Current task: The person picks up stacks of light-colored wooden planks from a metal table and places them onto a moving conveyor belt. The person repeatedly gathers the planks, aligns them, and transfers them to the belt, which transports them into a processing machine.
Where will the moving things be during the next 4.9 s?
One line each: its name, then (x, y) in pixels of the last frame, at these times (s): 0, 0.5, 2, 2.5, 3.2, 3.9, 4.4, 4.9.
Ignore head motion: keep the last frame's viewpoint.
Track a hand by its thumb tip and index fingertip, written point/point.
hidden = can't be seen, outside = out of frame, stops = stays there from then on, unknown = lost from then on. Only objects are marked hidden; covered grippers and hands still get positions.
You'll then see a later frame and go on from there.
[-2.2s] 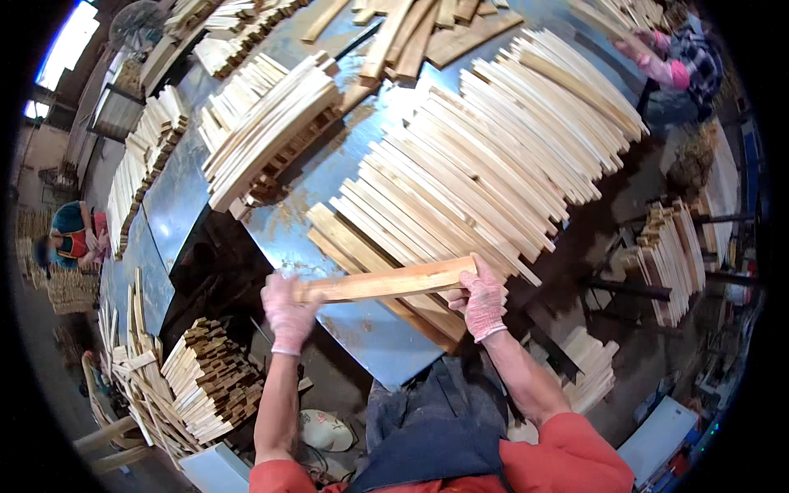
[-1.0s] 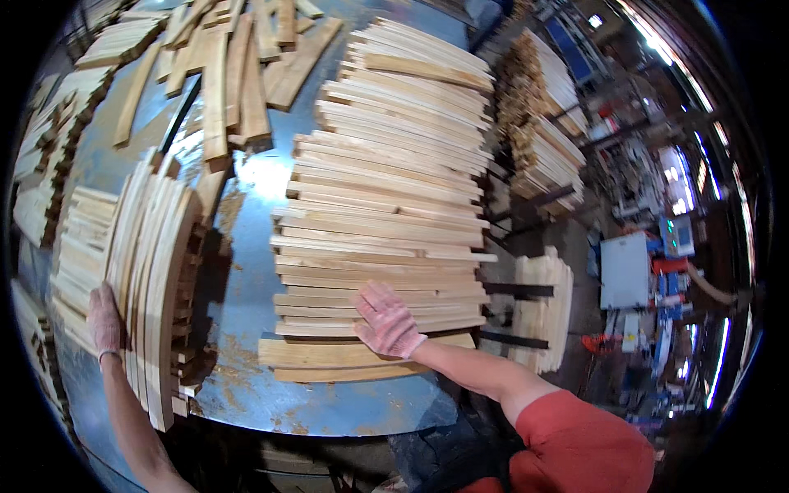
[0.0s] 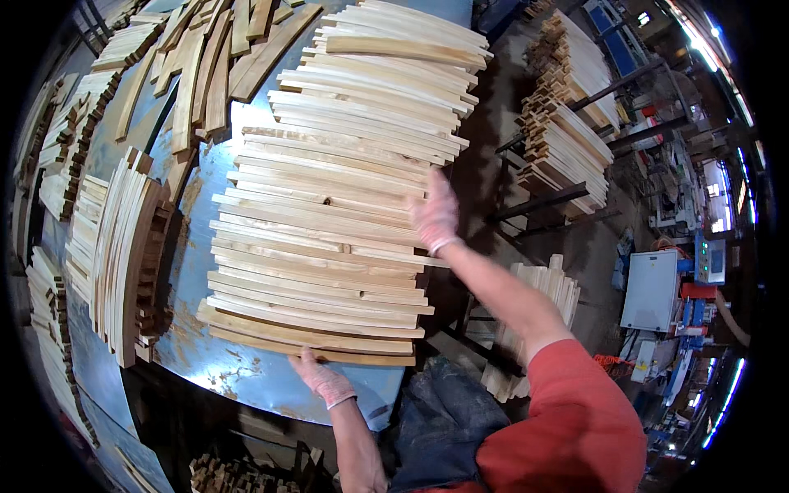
wide batch of wooden planks: (320, 246) (324, 247) (328, 337) (303, 460) outside outside outside outside
left hand: (301, 349)/(296, 342) (312, 342)/(286, 343) (304, 413)/(297, 395) outside outside outside outside outside
right hand: (408, 200)/(430, 169) (415, 180)/(430, 160) (380, 266)/(374, 262) (309, 365)/(321, 355) outside outside outside outside

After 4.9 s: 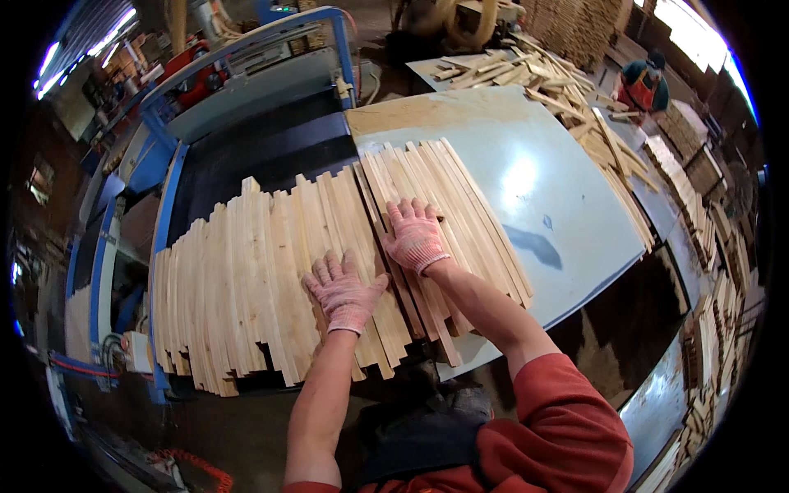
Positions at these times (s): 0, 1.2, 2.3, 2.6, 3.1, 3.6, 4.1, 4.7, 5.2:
wide batch of wooden planks: (401, 253) (373, 257) (299, 136) stops
small batch of wooden planks: (446, 234) (461, 223) stops
left hand: (382, 279)/(346, 251) (150, 345)/(122, 343) (321, 436)/(318, 432) (317, 436)/(318, 437) (306, 419)/(314, 424) (355, 461)/(366, 458) (383, 476)/(392, 473) (378, 483)/(387, 483) (394, 483)/(401, 481)
right hand: (389, 233)/(395, 204) (395, 231)/(411, 213) (401, 249)/(412, 236) (397, 256)/(409, 238) (399, 248)/(409, 228) (348, 403)/(342, 399) (418, 385)/(413, 380) (430, 388)/(425, 383) (439, 395)/(435, 389)

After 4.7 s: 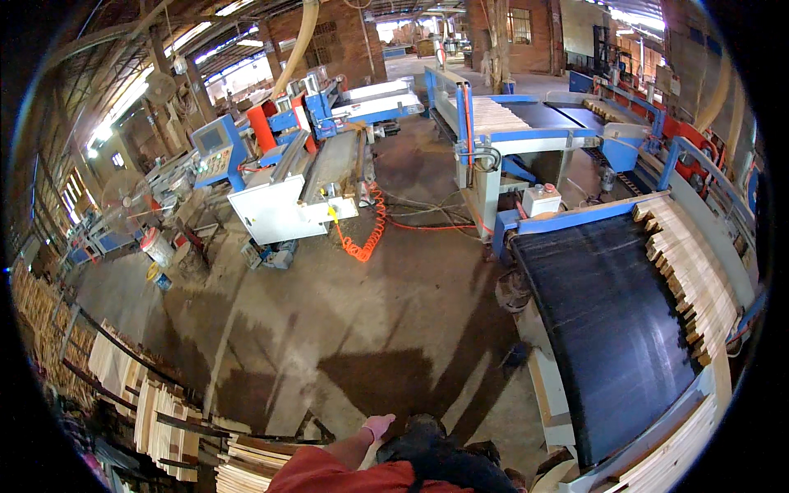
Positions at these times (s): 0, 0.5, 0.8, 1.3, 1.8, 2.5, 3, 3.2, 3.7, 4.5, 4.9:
left hand: (396, 418)/(388, 424) (387, 430)/(383, 434) (392, 418)/(388, 424) (387, 424)/(383, 433) (382, 433)/(385, 440) (386, 430)/(382, 437) (384, 439)/(383, 438) (384, 434)/(384, 438) (379, 439)/(384, 428) (387, 417)/(388, 426) (390, 424)/(385, 427)
right hand: (498, 473)/(501, 468) (487, 480)/(491, 477) (485, 480)/(489, 477) (486, 458)/(490, 455) (485, 450)/(488, 446) (487, 461)/(491, 458) (484, 482)/(488, 479) (482, 480)/(485, 477) (475, 477)/(475, 479) (476, 483)/(477, 483) (480, 484)/(481, 484)

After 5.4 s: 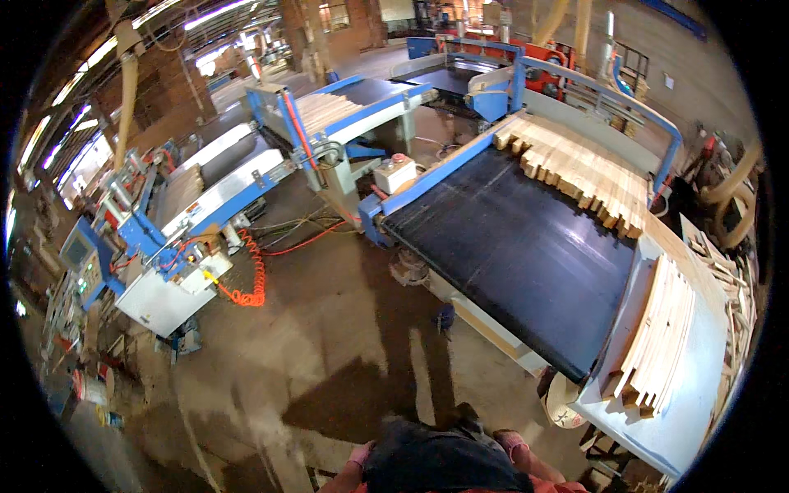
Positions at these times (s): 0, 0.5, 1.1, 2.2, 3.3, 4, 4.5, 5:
small batch of wooden planks: (653, 333) (653, 333) (653, 333) (653, 333) (658, 335) (546, 239) (483, 194) hidden
left hand: (378, 448)/(376, 444) (392, 423)/(392, 419) (446, 399)/(446, 397) (421, 394)/(419, 393) (618, 369)/(622, 341) (504, 261)/(498, 241) (457, 211)/(453, 191) (568, 318)/(572, 322)
right hand: (491, 441)/(493, 440) (488, 442)/(487, 442) (486, 464)/(483, 466) (489, 459)/(488, 460) (675, 351)/(668, 366) (561, 258)/(564, 266) (485, 206)/(487, 217) (500, 384)/(496, 386)

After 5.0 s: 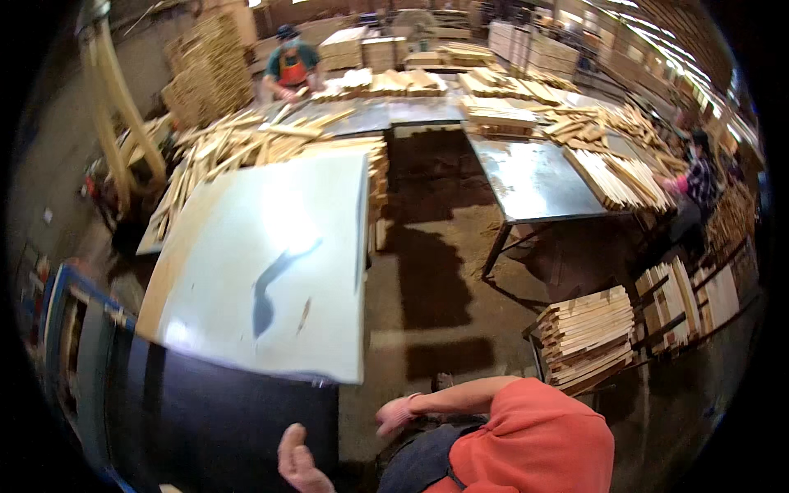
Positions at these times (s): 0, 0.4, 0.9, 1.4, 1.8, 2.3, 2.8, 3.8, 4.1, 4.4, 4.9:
left hand: (300, 445)/(298, 431) (434, 318)/(423, 313) (410, 221)/(401, 227) (430, 163)/(426, 168) (402, 179)/(403, 185) (412, 100)/(404, 102) (417, 90)/(403, 84) (415, 94)/(406, 91) (415, 93)/(407, 90) (422, 89)/(416, 88) (426, 94)/(424, 99)
right hand: (388, 432)/(390, 429) (487, 323)/(489, 329) (492, 303)/(495, 310) (471, 203)/(472, 213) (454, 137)/(456, 143) (435, 101)/(443, 101) (427, 92)/(433, 86) (435, 88)/(440, 83) (425, 93)/(432, 88) (428, 93)/(436, 92) (432, 100)/(440, 102)

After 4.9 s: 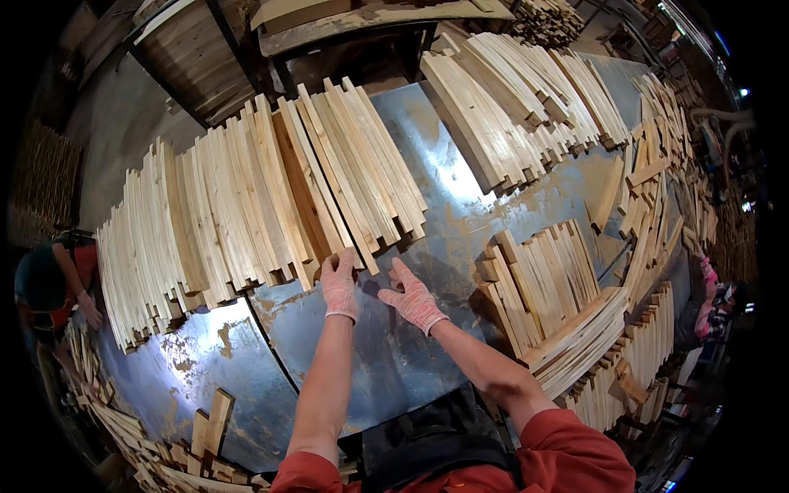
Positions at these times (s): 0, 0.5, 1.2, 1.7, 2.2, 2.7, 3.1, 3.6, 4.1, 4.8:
tan wooden plank: (314, 182) (314, 187) (319, 215) (518, 273) (573, 317) (573, 309) (573, 309) (573, 309) (573, 309) hidden
few pale wooden planks: (281, 191) (281, 191) (281, 191) (281, 191) (281, 191) (281, 191) (278, 187) (314, 204) (322, 200) hidden
few light wooden planks: (337, 176) (337, 176) (337, 176) (337, 176) (337, 176) (337, 176) (332, 164) (340, 195) (341, 191) hidden
left hand: (348, 249)/(344, 253) (362, 253)/(348, 257) (357, 293)/(349, 286) (468, 357)/(466, 338) (536, 359)/(525, 333) (346, 299)/(323, 288) (306, 233)/(283, 220) (321, 248)/(336, 241) (326, 269)/(317, 262) (292, 278)/(265, 280)
right hand: (381, 296)/(398, 261) (387, 300)/(400, 271) (401, 333)/(409, 308) (405, 398)/(403, 378) (438, 400)/(430, 387) (410, 319)/(419, 296) (352, 240)/(369, 212) (372, 232)/(352, 251) (375, 244)/(380, 245) (405, 189)/(418, 183)

